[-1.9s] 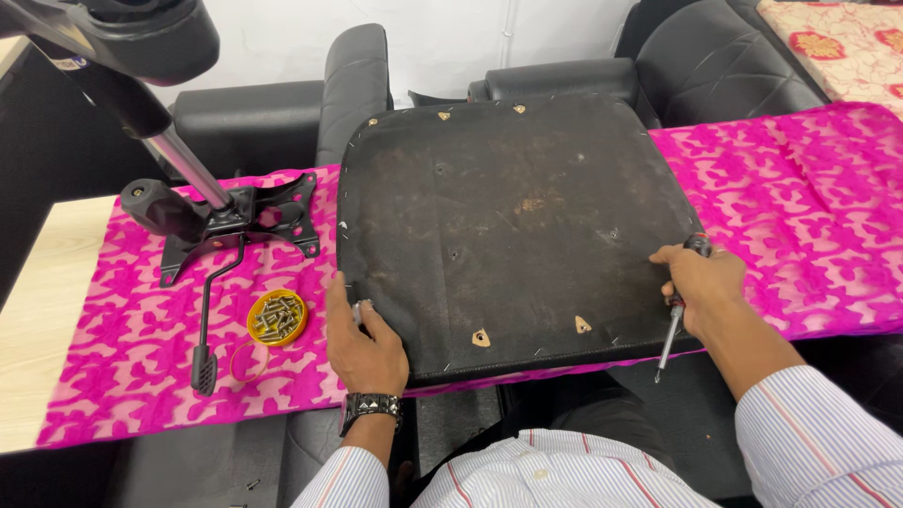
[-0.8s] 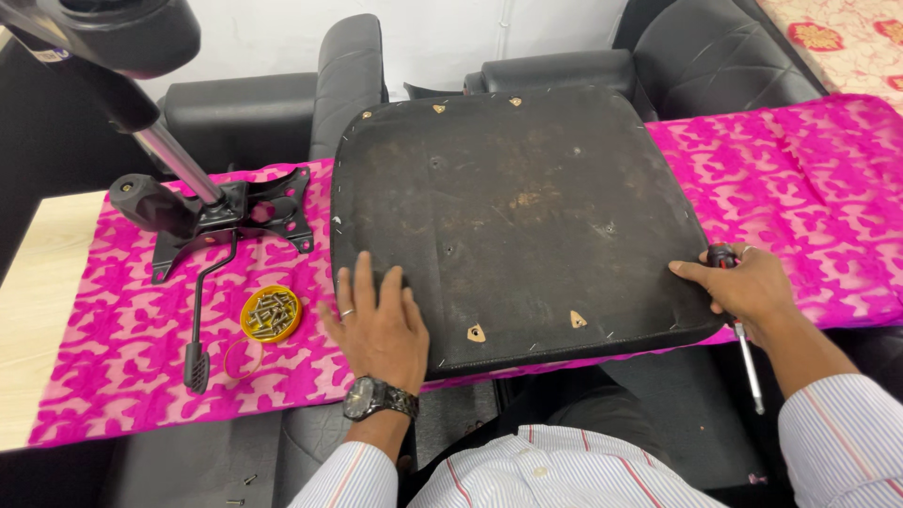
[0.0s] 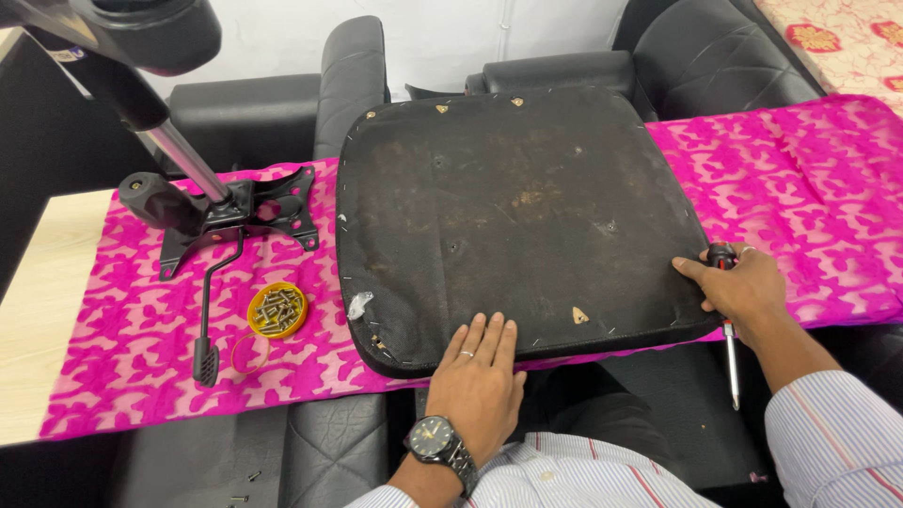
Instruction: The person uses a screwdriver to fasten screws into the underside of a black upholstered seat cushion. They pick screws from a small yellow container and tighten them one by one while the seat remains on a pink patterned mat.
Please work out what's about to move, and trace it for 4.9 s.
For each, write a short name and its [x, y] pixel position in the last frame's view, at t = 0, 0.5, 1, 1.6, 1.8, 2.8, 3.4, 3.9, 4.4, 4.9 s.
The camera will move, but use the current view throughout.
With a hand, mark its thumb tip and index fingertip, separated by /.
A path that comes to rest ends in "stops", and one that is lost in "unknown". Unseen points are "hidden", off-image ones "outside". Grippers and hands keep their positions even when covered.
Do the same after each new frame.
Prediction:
red and black screwdriver: [728, 319] [726, 321] [736, 340] [743, 369] [731, 361] [744, 336] [761, 278] [769, 296] [737, 369] [690, 361]
left hand: [518, 374]/[506, 323] [438, 350]/[417, 332] [372, 284]/[331, 276] [368, 260]/[336, 292] [375, 259]/[341, 297] [379, 262]/[362, 286] [412, 307]/[381, 332] [435, 324]/[405, 360] [386, 211]/[325, 186] [378, 153]/[341, 160]
right hand: [677, 266]/[709, 271] [685, 260]/[709, 268] [688, 278]/[714, 303] [695, 287]/[728, 314] [697, 281]/[725, 308] [729, 267]/[762, 280] [750, 209]/[768, 219] [740, 240]/[752, 247] [690, 270]/[704, 320] [645, 281]/[663, 304]

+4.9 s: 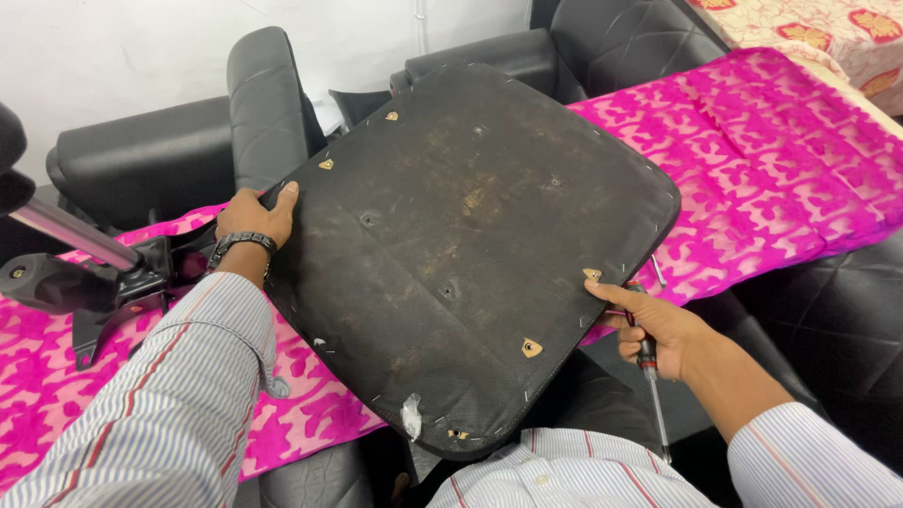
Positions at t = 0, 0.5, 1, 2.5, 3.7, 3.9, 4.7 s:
black upholstered seat cushion: [468, 243] [458, 231] [471, 177] [458, 256] [432, 304] stops
red and black screwdriver: [648, 360] [610, 355] [660, 262] [659, 186] [416, 316] [413, 308] [344, 371]
left hand: [295, 188]/[256, 201] [296, 177]/[251, 216] [260, 174]/[227, 240] [336, 344]/[336, 399] [378, 412]/[354, 380] stops
right hand: [594, 285]/[614, 305] [586, 282]/[606, 295] [631, 194]/[642, 195] [582, 153]/[604, 167] [412, 281]/[418, 265] [406, 282]/[437, 247] [316, 386]/[326, 292]

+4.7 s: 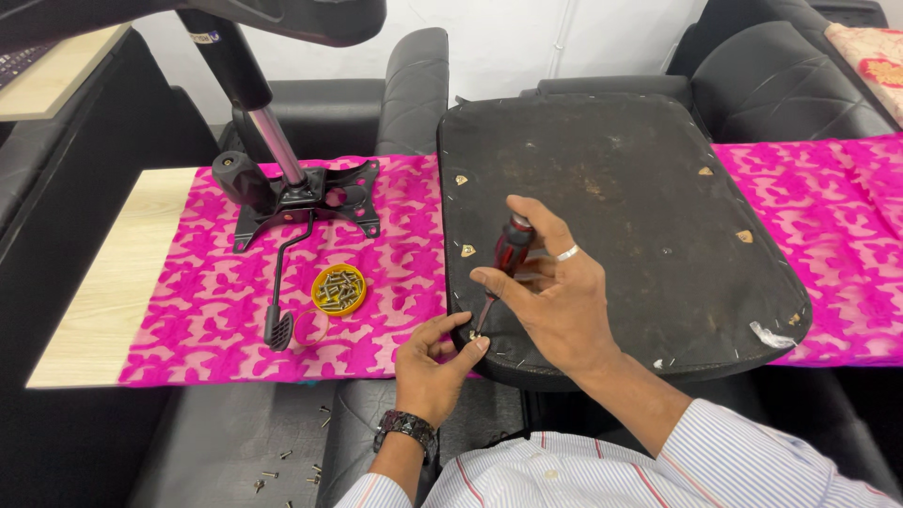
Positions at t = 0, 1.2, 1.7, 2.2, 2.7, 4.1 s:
red and black screwdriver: [504, 268] [472, 281] [478, 276] [477, 276] [483, 272] [488, 271]
right hand: [478, 275]/[509, 200] [467, 299]/[452, 246] [471, 285]/[461, 228] [472, 279]/[467, 231] [478, 273]/[475, 219] [478, 270]/[471, 216]

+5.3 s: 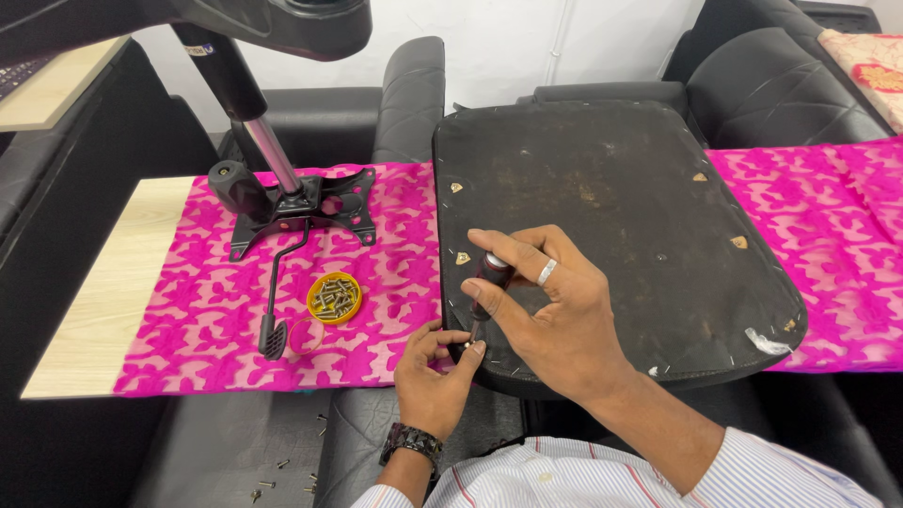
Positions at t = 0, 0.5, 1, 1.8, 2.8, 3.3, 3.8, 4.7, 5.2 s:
red and black screwdriver: [488, 292] [493, 285] [493, 290] [485, 296] [479, 293] [486, 287] [484, 282] [475, 284] [462, 289]
right hand: [471, 290]/[471, 236] [491, 281]/[481, 230] [471, 290]/[476, 239] [466, 299]/[469, 254] [470, 297]/[467, 244] [479, 289]/[476, 238] [478, 280]/[472, 230] [462, 284]/[465, 231] [450, 296]/[450, 245]

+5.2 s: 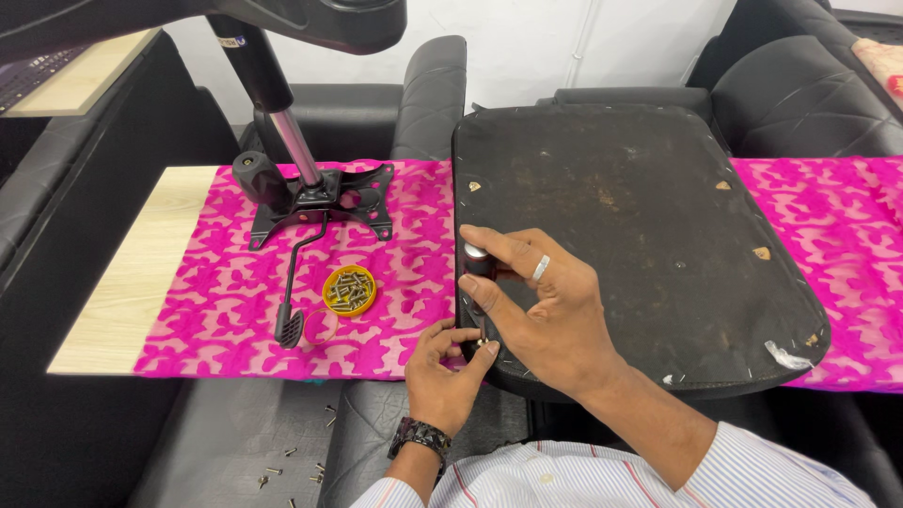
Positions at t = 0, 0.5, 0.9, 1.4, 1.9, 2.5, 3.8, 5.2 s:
red and black screwdriver: [478, 281] [484, 278] [485, 277] [487, 277] [486, 278] [489, 283] [496, 272] [489, 262]
right hand: [466, 287]/[468, 236] [475, 281]/[472, 232] [481, 278]/[477, 227] [482, 277]/[476, 227] [478, 278]/[477, 229] [471, 285]/[478, 235] [483, 263]/[484, 214] [480, 245]/[477, 197]

